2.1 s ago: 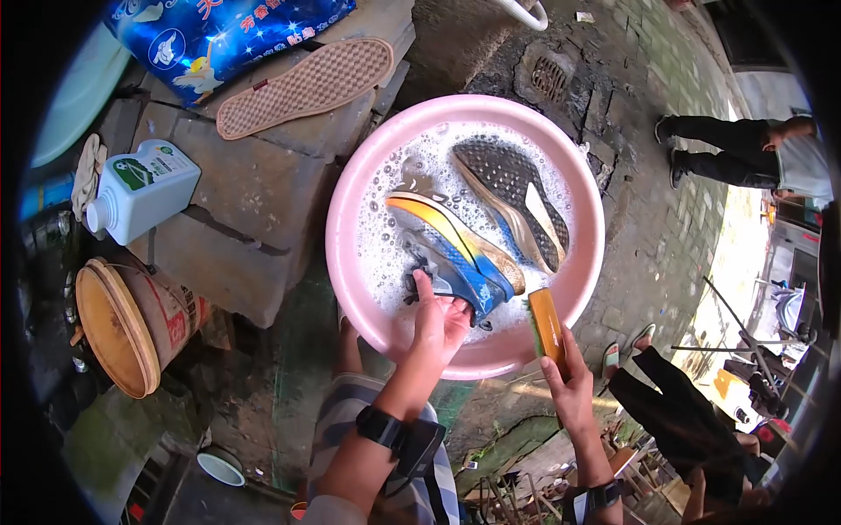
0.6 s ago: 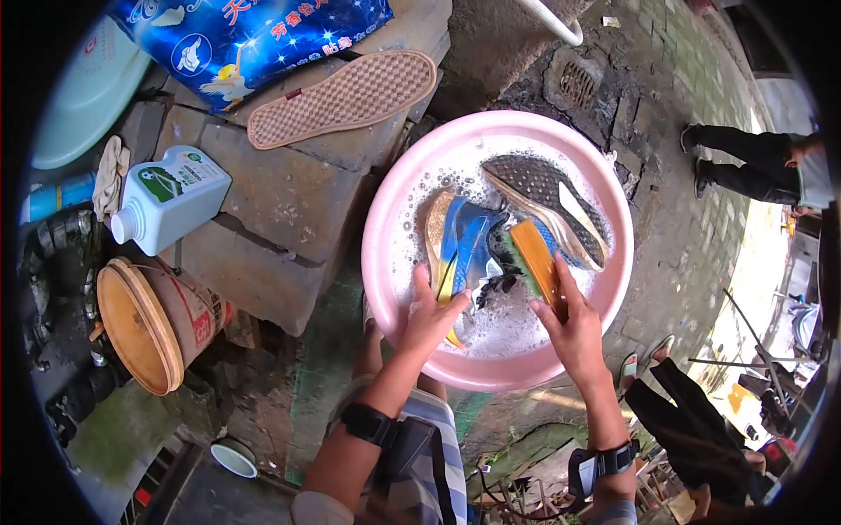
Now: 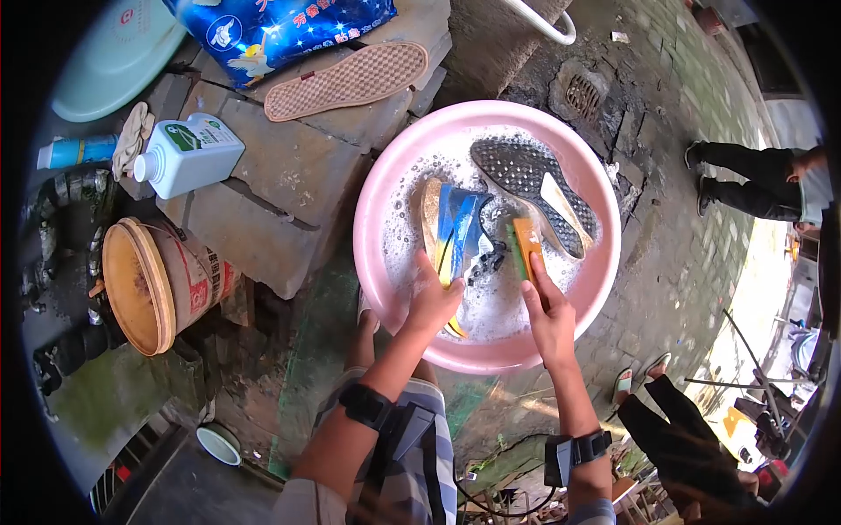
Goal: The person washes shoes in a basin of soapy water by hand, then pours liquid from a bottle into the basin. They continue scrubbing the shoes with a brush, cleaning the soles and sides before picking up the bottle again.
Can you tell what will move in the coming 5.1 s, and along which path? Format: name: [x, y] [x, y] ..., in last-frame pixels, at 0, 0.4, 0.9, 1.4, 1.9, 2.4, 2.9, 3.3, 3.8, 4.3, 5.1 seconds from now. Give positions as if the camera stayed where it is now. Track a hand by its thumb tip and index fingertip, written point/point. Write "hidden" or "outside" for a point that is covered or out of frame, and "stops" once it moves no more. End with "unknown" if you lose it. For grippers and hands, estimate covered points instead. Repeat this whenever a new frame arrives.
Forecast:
blue, gray and yellow sneaker: [455, 244] [477, 228] [467, 224] [468, 271] [471, 278] [478, 272] [477, 254] [478, 217] [479, 245] [483, 247] [456, 239]
wooden scrub brush with green bristles: [528, 255] [460, 228] [470, 266] [449, 206] [441, 200] [453, 199] [482, 209] [483, 246] [487, 221] [483, 212] [475, 196]
left hand: [458, 279]/[413, 245] [483, 272]/[437, 234] [485, 288]/[443, 246] [491, 309]/[471, 286] [487, 293]/[461, 269] [489, 296]/[468, 272] [490, 293]/[470, 272] [489, 284]/[475, 271] [490, 299]/[472, 278] [488, 299]/[461, 273] [469, 253]/[423, 201]
right hand: [520, 287]/[532, 258] [464, 260]/[465, 232] [474, 286]/[476, 256] [454, 245]/[455, 214] [444, 228]/[438, 201] [461, 221]/[457, 194] [481, 237]/[485, 213] [480, 270]/[486, 240] [483, 254]/[492, 227] [489, 183]/[495, 178] [476, 233]/[480, 207]

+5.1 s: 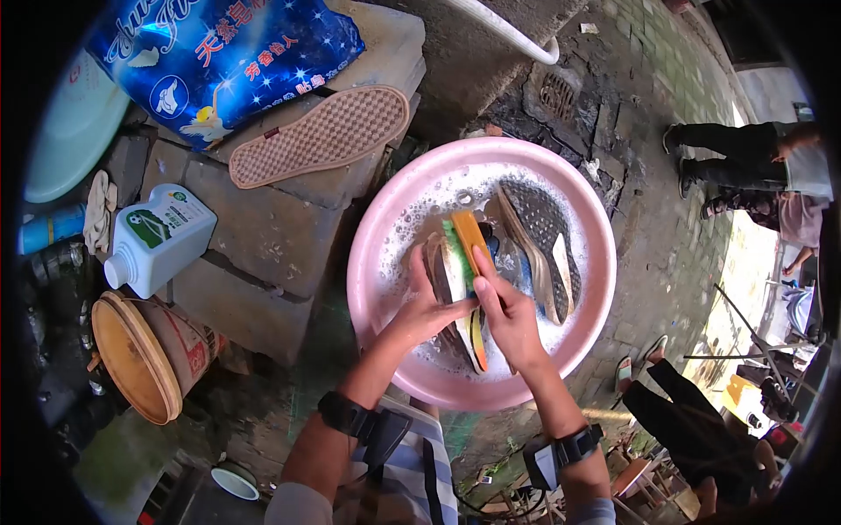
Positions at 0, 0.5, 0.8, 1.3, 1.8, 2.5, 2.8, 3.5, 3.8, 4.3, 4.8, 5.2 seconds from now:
blue, gray and yellow sneaker: [455, 286] [437, 294] [446, 282] [450, 296] [465, 310] [451, 278] [451, 287] [447, 277] [450, 280] [469, 293] [445, 303] [445, 314]
wooden scrub brush with green bristles: [472, 247] [474, 286] [475, 311] [498, 269] [476, 214] [494, 323] [458, 219] [472, 307] [446, 220] [456, 207] [509, 305] [482, 338]
left hand: [470, 301]/[414, 248] [446, 314]/[387, 257] [463, 302]/[406, 255] [465, 314]/[400, 258] [480, 344]/[423, 266] [460, 288]/[393, 256] [473, 289]/[403, 251] [467, 293]/[410, 259] [479, 296]/[412, 255] [487, 319]/[425, 257] [443, 303]/[409, 276] [426, 287]/[409, 298]
right hand: [477, 286]/[478, 256] [485, 272]/[488, 262] [482, 345]/[486, 311] [499, 319]/[503, 280] [487, 241]/[483, 221] [497, 354]/[506, 323] [464, 265]/[466, 232] [472, 336]/[475, 303] [454, 263]/[453, 229] [461, 229]/[457, 212] [501, 319]/[507, 295] [488, 370]/[485, 341]

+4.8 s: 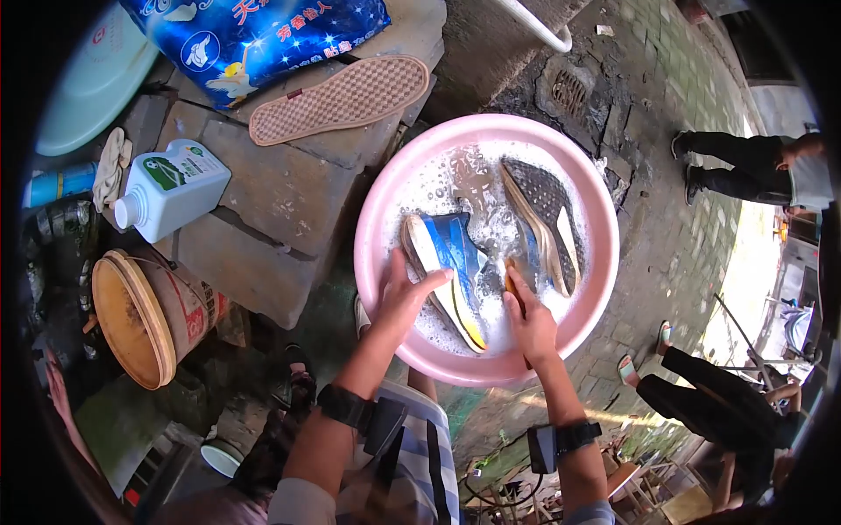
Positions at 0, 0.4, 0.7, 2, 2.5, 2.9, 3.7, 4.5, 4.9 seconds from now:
blue, gray and yellow sneaker: [449, 273] [448, 288] [460, 287] [454, 280] [467, 290] [465, 286] [476, 287] [468, 293] [480, 282]
wooden scrub brush with green bristles: [513, 282] [484, 310] [474, 242] [485, 285] [473, 237] [465, 233] [529, 300] [525, 322] [522, 300]
left hand: [449, 270]/[416, 246] [431, 258]/[413, 271] [445, 256]/[435, 278] [451, 270]/[428, 289] [456, 270]/[438, 287] [454, 272]/[437, 293] [448, 303]/[432, 261] [466, 281]/[456, 265] [471, 307]/[464, 294]
right hand: [504, 295]/[510, 272] [489, 342]/[487, 313] [471, 269]/[470, 246] [486, 310]/[483, 280] [465, 253]/[464, 232] [455, 248]/[454, 228] [526, 329]/[545, 300] [512, 326]/[516, 321] [509, 299]/[522, 295]

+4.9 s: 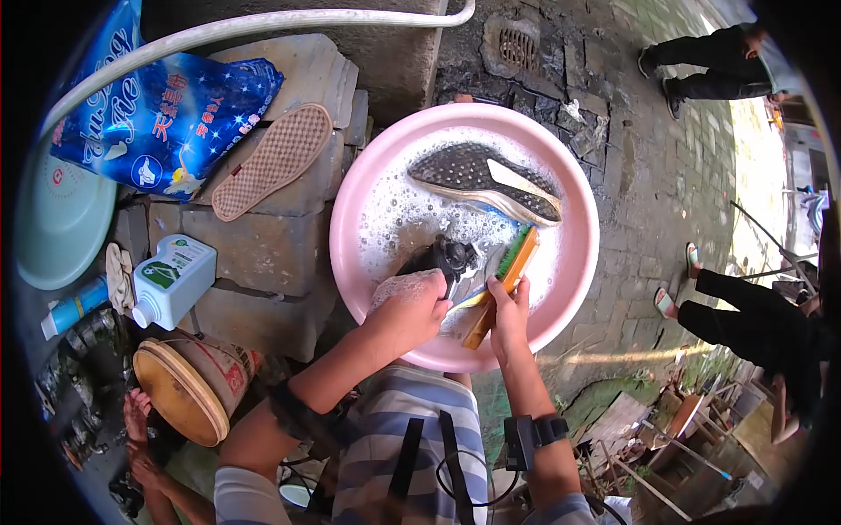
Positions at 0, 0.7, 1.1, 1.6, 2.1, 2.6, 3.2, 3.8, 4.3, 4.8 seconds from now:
blue, gray and yellow sneaker: [447, 276] [461, 292] [473, 305] [436, 272] [446, 285] [455, 278] [451, 285] [451, 281] [456, 281] [452, 266]
wooden scrub brush with green bristles: [507, 276] [515, 258] [498, 255] [465, 291] [463, 280] [439, 255] [455, 276] [439, 267] [403, 238] [477, 242]
left hand: [446, 301]/[434, 292] [476, 284]/[464, 291] [480, 315]/[482, 321] [460, 299]/[454, 297] [472, 299]/[468, 303] [476, 301]/[470, 295] [472, 302]/[469, 309] [472, 305]/[468, 309] [477, 305]/[470, 307] [515, 311]/[496, 281]
right hand: [492, 279]/[507, 270] [498, 267]/[509, 260] [491, 274]/[498, 244] [486, 312]/[469, 285] [478, 294]/[458, 274] [464, 276]/[444, 256] [473, 296]/[451, 275] [460, 288]/[438, 271] [415, 252]/[404, 224] [472, 284]/[478, 252]

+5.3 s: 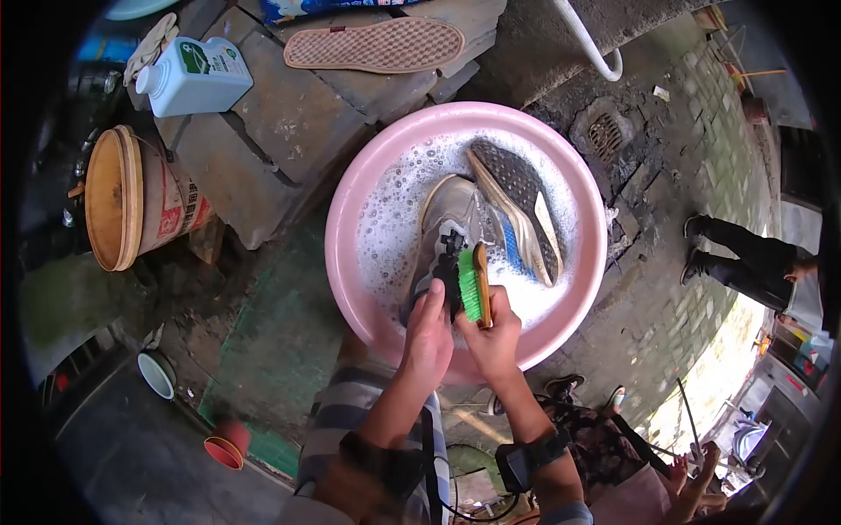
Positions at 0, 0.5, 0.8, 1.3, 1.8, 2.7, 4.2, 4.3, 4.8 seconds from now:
blue, gray and yellow sneaker: [445, 247] [444, 242] [434, 237] [440, 255] [444, 250] [444, 251] [453, 283] [455, 288] [457, 269]
wooden scrub brush with green bristles: [477, 285] [497, 296] [486, 252] [460, 164] [463, 182] [468, 232] [458, 261] [459, 272] [462, 243]
left hand: [431, 281]/[456, 273] [410, 246]/[416, 249] [406, 240]/[417, 238] [439, 256]/[443, 255] [444, 260]/[448, 260] [438, 257]/[443, 255] [472, 287]/[476, 285] [474, 302]/[481, 290] [460, 272]/[470, 283]
right hand: [462, 309]/[476, 298] [490, 318]/[508, 296] [470, 291]/[477, 274] [460, 205]/[463, 177] [466, 218]/[465, 188] [470, 263]/[469, 230] [463, 289]/[460, 259] [466, 305]/[462, 273] [470, 279]/[466, 249]

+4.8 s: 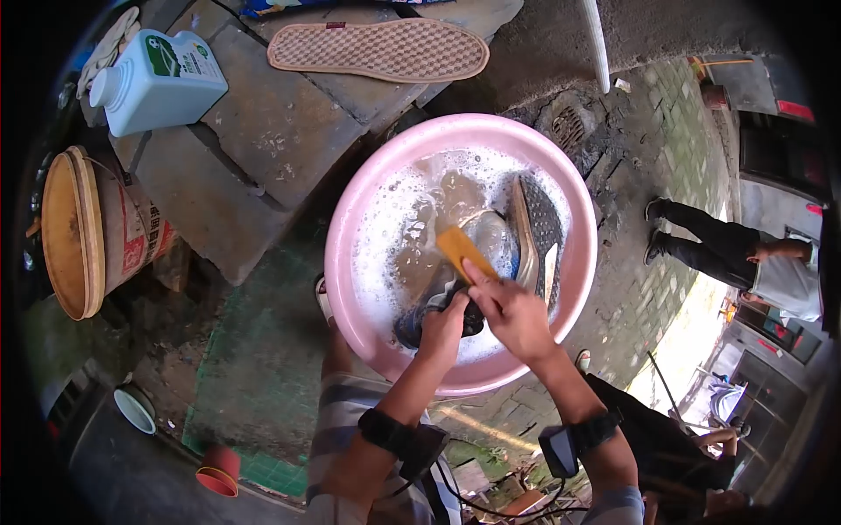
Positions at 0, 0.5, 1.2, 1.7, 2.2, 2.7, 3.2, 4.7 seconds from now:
blue, gray and yellow sneaker: [457, 282] [446, 289] [448, 277] [468, 264] [455, 277] [463, 260] [451, 263] [447, 223]
wooden scrub brush with green bristles: [467, 259] [445, 218] [459, 265] [466, 296] [484, 220] [460, 303] [524, 222] [491, 276]
left hand: [463, 286]/[470, 295] [469, 293]/[468, 285] [441, 287]/[457, 279] [416, 274]/[459, 273] [422, 276]/[450, 270] [411, 274]/[451, 272] [412, 273]/[444, 267] [419, 257]/[430, 245]
right hand: [478, 294]/[472, 264] [436, 230]/[434, 209] [471, 298]/[462, 269] [476, 331]/[465, 301] [473, 238]/[468, 213] [475, 338]/[463, 307] [520, 252]/[522, 224] [469, 312]/[498, 273]

